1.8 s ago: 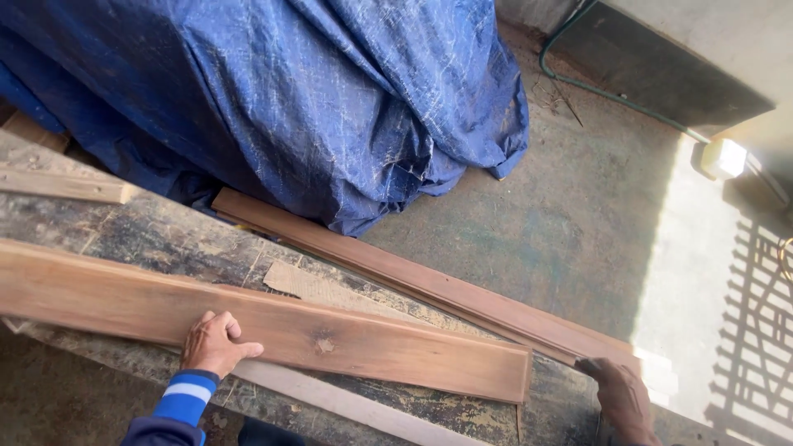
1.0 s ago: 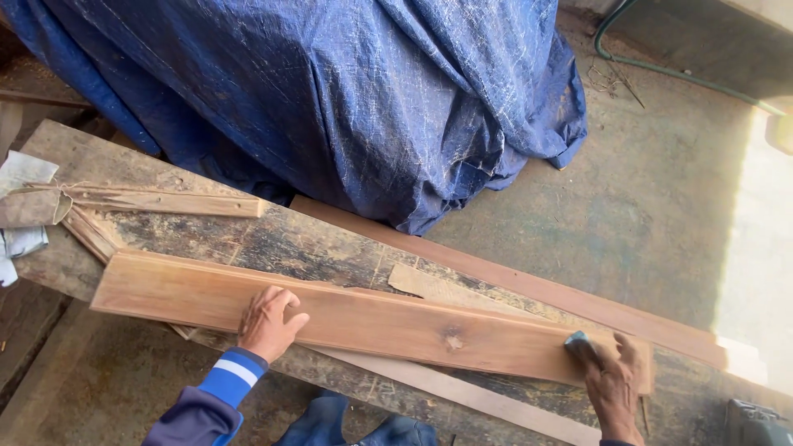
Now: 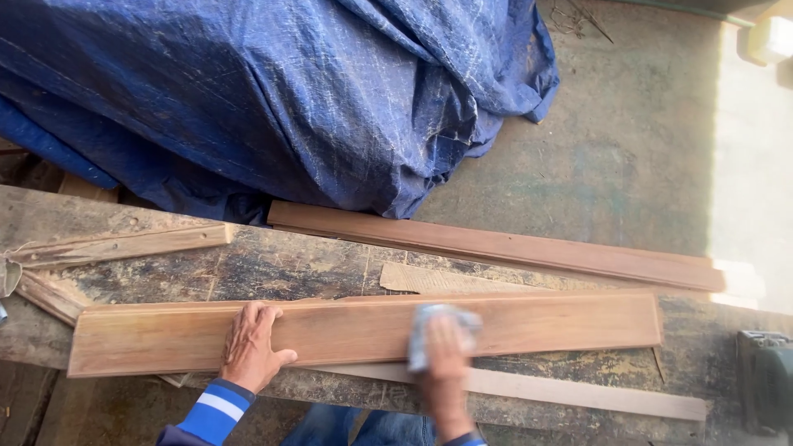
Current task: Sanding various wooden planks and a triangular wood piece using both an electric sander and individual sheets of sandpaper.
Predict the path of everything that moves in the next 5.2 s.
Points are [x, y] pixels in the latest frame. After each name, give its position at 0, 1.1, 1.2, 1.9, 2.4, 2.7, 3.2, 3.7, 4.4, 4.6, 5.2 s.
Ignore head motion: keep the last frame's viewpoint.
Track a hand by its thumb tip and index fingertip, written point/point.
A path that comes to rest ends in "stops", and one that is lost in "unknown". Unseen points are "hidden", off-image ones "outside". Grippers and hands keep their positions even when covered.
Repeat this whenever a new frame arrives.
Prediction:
wide wooden plank with a knot: [359, 332] [354, 336] [350, 336] [344, 331] [339, 323] [335, 326] [336, 329] [342, 329] [352, 329] stops
folded light blue sandpaper sheet: [442, 334] [353, 337] [371, 334] [506, 339] [577, 337] [587, 334] [547, 328] [521, 321] [593, 338] [643, 328] [559, 344]
left hand: [295, 357]/[280, 313] [294, 357]/[278, 304] [293, 356]/[277, 303] [293, 360]/[279, 299] [387, 356]/[378, 308] [375, 356]/[368, 311] [377, 361]/[368, 316] [382, 358]/[374, 312] [399, 365]/[386, 311] stops
right hand: [434, 348]/[432, 322] [349, 350]/[335, 325] [374, 353]/[358, 327] [496, 344]/[494, 324] [568, 339]/[567, 320] [568, 335]/[578, 320] [536, 336]/[539, 316] [516, 331]/[509, 307] [579, 347]/[580, 329] [625, 342]/[623, 326] [554, 349]/[551, 336]

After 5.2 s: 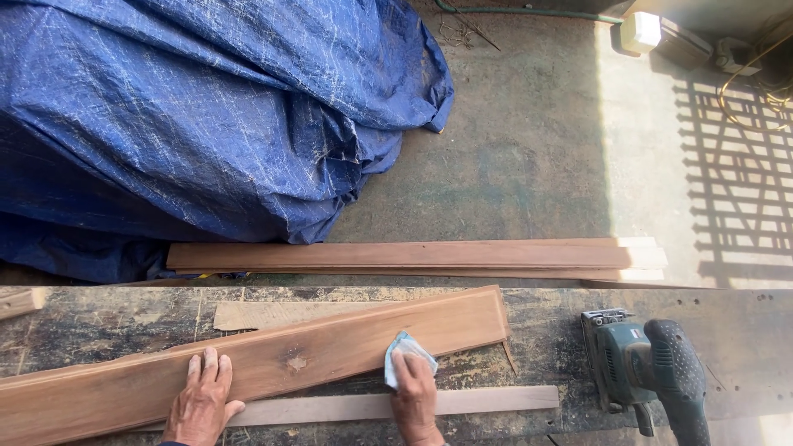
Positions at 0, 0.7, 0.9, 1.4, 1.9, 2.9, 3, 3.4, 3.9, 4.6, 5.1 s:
folded light blue sandpaper sheet: [409, 358] [487, 312] [397, 347] [369, 344] [418, 331] [509, 320] [513, 322] [511, 324] [535, 349] [485, 296] [495, 296]
left hand: [243, 414]/[226, 356] [243, 414]/[226, 359] [244, 416]/[228, 361] [242, 413]/[225, 362] [241, 416]/[226, 360] [254, 411]/[242, 359] stops
right hand: [406, 364]/[400, 351] [480, 319]/[478, 309] [388, 354]/[383, 343] [367, 364]/[356, 349] [401, 350]/[402, 330] [508, 320]/[506, 319] [511, 320]/[509, 322] [510, 326]/[508, 320] [536, 347]/[533, 342] [489, 311]/[471, 300] [499, 298]/[486, 297]

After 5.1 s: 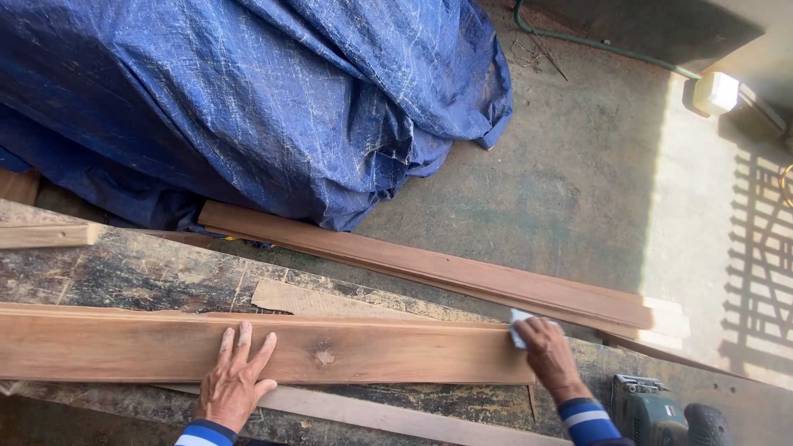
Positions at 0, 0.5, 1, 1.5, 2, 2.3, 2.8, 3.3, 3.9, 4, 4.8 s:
folded light blue sandpaper sheet: [527, 328] [499, 330] [590, 329] [504, 325] [504, 325] [576, 334] [539, 359] [537, 371] [571, 373] [533, 342] [427, 348]
left hand: [275, 386]/[274, 332] [274, 386]/[274, 332] [275, 384]/[274, 330] [275, 382]/[274, 329] [272, 382]/[272, 329] [272, 384]/[272, 330] [274, 383]/[274, 330] [272, 379]/[272, 328] [271, 376]/[272, 324] [271, 378]/[271, 325] [255, 382]/[244, 340]
right hand: [530, 331]/[517, 327] [498, 335]/[488, 326] [568, 338]/[567, 334] [497, 329]/[488, 321] [495, 332]/[492, 325] [575, 341]/[576, 337] [536, 352]/[536, 360] [534, 363]/[533, 361] [567, 371]/[566, 371] [532, 348]/[530, 337] [421, 365]/[410, 344]

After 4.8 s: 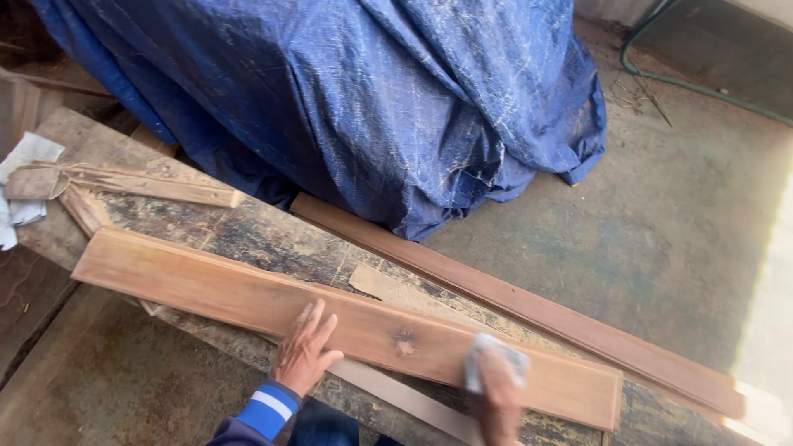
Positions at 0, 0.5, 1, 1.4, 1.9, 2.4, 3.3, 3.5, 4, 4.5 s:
wide wooden plank with a knot: [316, 317] [330, 315] [324, 310] [293, 312] [292, 303] [285, 303] [301, 299] [289, 299] [290, 298] [309, 315]
folded light blue sandpaper sheet: [496, 363] [365, 327] [256, 298] [154, 271] [134, 257] [134, 264] [107, 264] [194, 290] [169, 289] [148, 275]
left hand: [335, 355]/[332, 315] [268, 333]/[257, 308] [120, 267]/[123, 267] [119, 279]/[129, 281] [126, 279]/[134, 281] [120, 279]/[129, 281] [125, 284]/[142, 281] [120, 283]/[135, 277] stops
right hand: [486, 379]/[480, 355] [376, 347]/[355, 331] unknown

